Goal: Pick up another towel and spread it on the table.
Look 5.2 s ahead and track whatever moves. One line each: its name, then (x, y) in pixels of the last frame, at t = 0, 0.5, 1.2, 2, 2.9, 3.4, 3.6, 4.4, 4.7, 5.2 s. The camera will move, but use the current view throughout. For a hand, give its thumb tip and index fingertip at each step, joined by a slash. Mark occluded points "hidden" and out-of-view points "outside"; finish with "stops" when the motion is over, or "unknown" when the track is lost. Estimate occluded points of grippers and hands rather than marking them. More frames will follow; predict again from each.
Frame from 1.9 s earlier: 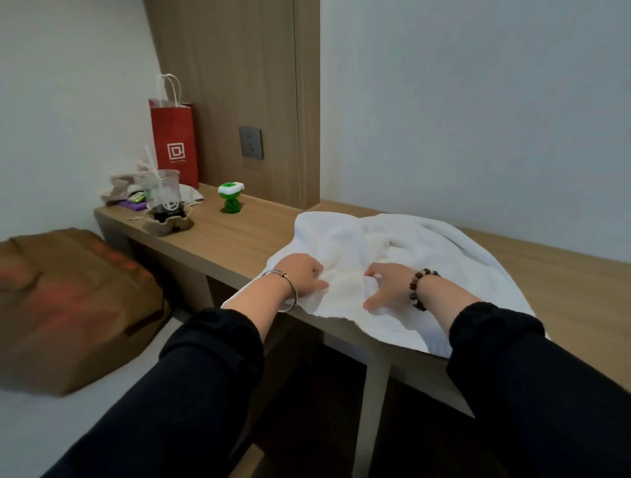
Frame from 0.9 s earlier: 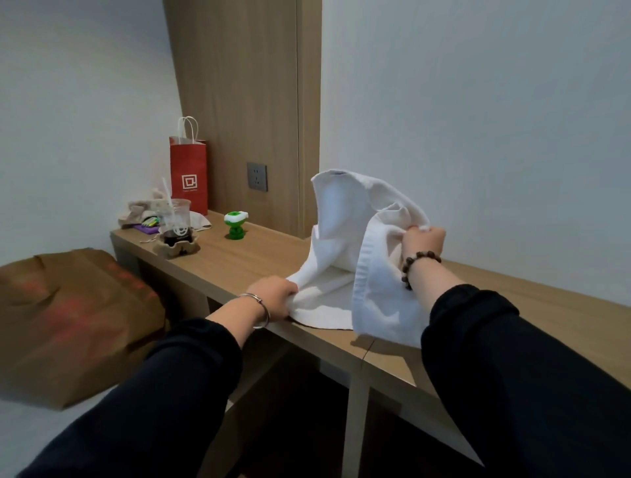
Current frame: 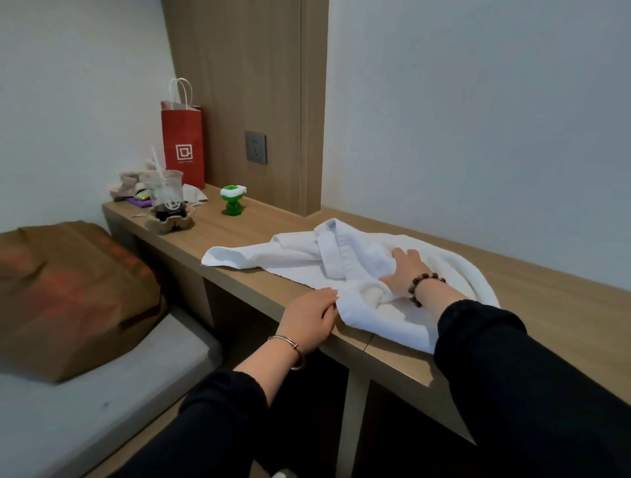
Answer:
white towel: (365, 274) (382, 267) (388, 275) (398, 281) (424, 320) (428, 333) (416, 337) (422, 345) (427, 341) (427, 327)
left hand: (331, 303)/(341, 293) (338, 294)/(340, 298) (339, 293)/(336, 261) (328, 271)/(333, 266) (369, 265)/(348, 272) (421, 295)/(413, 272) (420, 295)/(412, 272) (434, 306)/(439, 284) (445, 315)/(440, 289) (455, 312)/(458, 289)
right hand: (375, 276)/(391, 250) (439, 260)/(457, 254) (379, 281)/(388, 243) (449, 271)/(448, 273) (497, 276)/(503, 281) (502, 290)/(522, 281) (523, 285)/(556, 292) (530, 294)/(546, 285) (536, 306)/(549, 278) (511, 283)/(523, 273)

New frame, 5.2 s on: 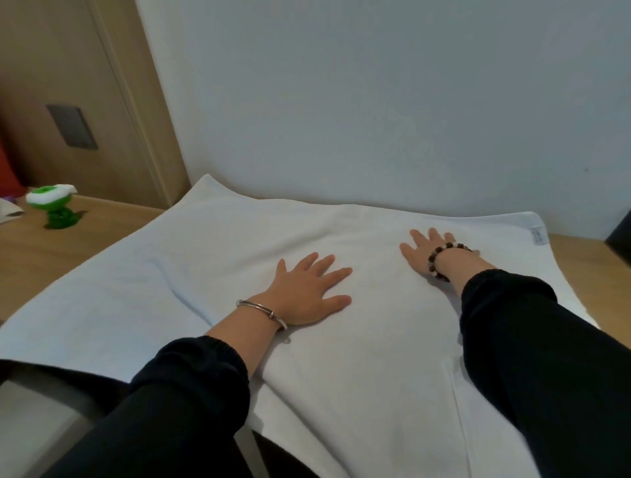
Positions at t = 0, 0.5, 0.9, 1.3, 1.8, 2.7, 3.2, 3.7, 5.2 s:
white towel: (325, 315) (328, 302) (340, 311) (345, 313) (347, 316) (331, 314) (327, 310) (330, 330) (330, 308)
left hand: (346, 296)/(349, 266) (346, 279)/(343, 266) (378, 327)/(375, 305) (385, 329)/(391, 301) (386, 339)/(380, 352) (137, 330)/(122, 358) (238, 318)/(239, 289) (253, 353)/(265, 333) (260, 268)/(261, 245)
right hand: (403, 245)/(413, 230) (392, 252)/(394, 264) (458, 362)/(480, 376) (509, 351)/(515, 368) (519, 375)/(532, 339) (262, 302)/(276, 274) (272, 339)/(277, 298) (348, 333)/(350, 300) (336, 242)/(343, 227)

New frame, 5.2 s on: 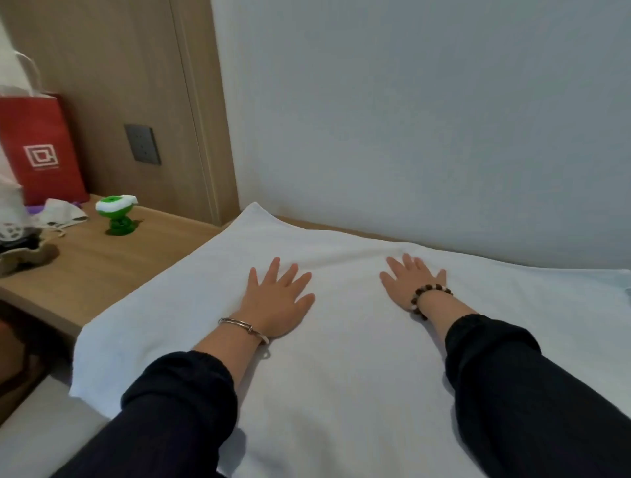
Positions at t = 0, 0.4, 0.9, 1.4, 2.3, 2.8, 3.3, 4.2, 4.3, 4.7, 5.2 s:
white towel: (375, 340) (354, 311) (350, 310) (325, 300) (297, 306) (292, 311) (429, 381) (413, 372) (412, 360) (419, 374) (401, 363)
left hand: (309, 292)/(308, 268) (301, 272)/(290, 254) (250, 258)/(242, 243) (223, 280)/(226, 262) (133, 291)/(103, 309) (130, 288)/(120, 293) (309, 303)/(343, 293) (294, 342)/(291, 298) (294, 344)/(296, 303) (292, 303)/(270, 326) (298, 319)/(290, 287)
right hand: (384, 272)/(390, 257) (339, 256)/(342, 241) (331, 256)/(340, 243) (266, 272)/(280, 254) (191, 300)/(208, 275) (198, 297)/(208, 279) (425, 248)/(420, 258) (333, 282)/(339, 287) (386, 258)/(390, 264) (387, 302)/(394, 311) (326, 278)/(321, 260)

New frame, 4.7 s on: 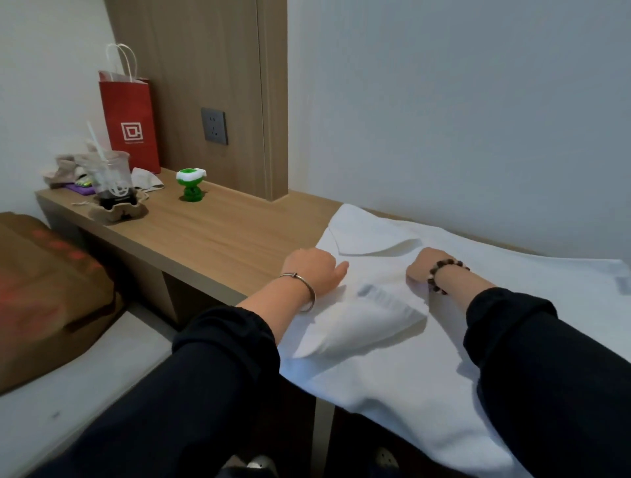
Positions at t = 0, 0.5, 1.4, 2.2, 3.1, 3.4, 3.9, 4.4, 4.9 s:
white towel: (439, 320) (424, 317) (422, 320) (418, 315) (418, 310) (415, 311) (422, 315) (430, 321) (430, 321)
left hand: (340, 259)/(321, 275) (341, 276)/(333, 252) (343, 275)/(342, 254) (343, 277)/(344, 254) (345, 278)/(346, 255) (344, 277)/(345, 255) (345, 277)/(344, 254) (343, 275)/(343, 254) (337, 270)/(343, 250)
right hand: (416, 270)/(420, 277) (364, 248)/(361, 233) (356, 220)/(353, 213) (390, 201)/(390, 205) (398, 188)/(396, 188) (374, 201)/(375, 205) (396, 201)/(397, 201) (403, 171)/(406, 161) (382, 235)/(390, 217)

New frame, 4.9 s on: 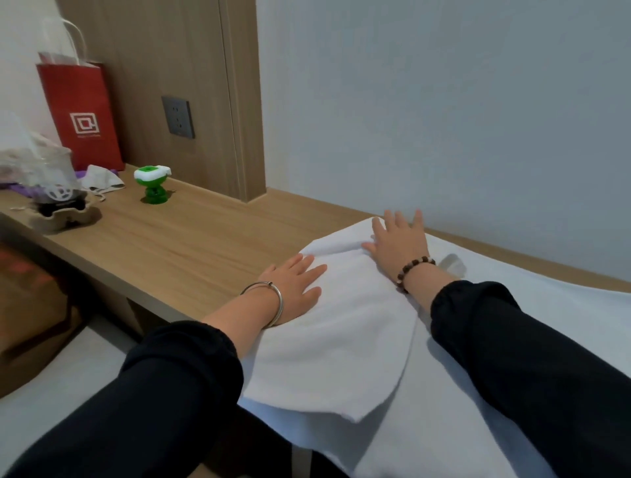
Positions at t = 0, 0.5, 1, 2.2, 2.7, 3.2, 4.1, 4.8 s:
white towel: (424, 345) (424, 349) (429, 366) (410, 383) (413, 389) (428, 387) (423, 377) (419, 369)
left hand: (315, 286)/(323, 261) (296, 281)/(299, 277) (242, 371)/(261, 343) (177, 329)/(171, 340) (254, 372)/(276, 361) (296, 453)/(295, 434) (352, 317)/(344, 285) (363, 326)/(359, 288)
right hand: (368, 242)/(377, 221) (352, 301)/(354, 279) (375, 295)/(380, 276) (356, 310)/(367, 288) (352, 306)/(372, 287) (384, 301)/(375, 304) (413, 276)/(442, 292) (401, 237)/(403, 228)

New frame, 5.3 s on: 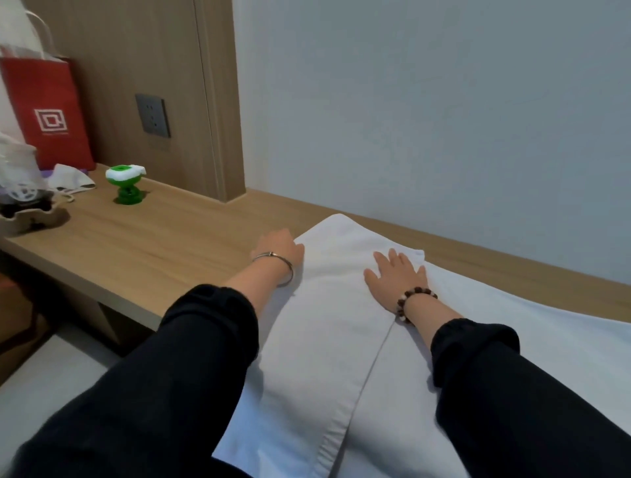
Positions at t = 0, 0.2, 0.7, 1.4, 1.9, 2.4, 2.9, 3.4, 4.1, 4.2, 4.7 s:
white towel: (399, 355) (399, 350) (392, 343) (380, 365) (379, 375) (364, 363) (361, 351) (353, 342) (364, 291) (358, 301) (348, 300)
left hand: (296, 244)/(286, 242) (301, 243)/(287, 251) (344, 278)/(330, 261) (336, 326)/(360, 304) (302, 303)/(317, 277) (271, 301)/(268, 285) (275, 271)/(248, 276) (279, 247)/(278, 223) (328, 196)/(317, 161) (329, 236)/(322, 206) (309, 234)/(322, 216)
right hand: (368, 268)/(376, 250) (367, 269)/(374, 251) (371, 255)/(378, 242) (415, 283)/(416, 280) (443, 314)/(453, 301) (403, 317)/(409, 309) (424, 281)/(433, 287) (404, 252)/(410, 261) (412, 182)/(430, 155) (382, 225)/(398, 201) (401, 249)/(392, 244)

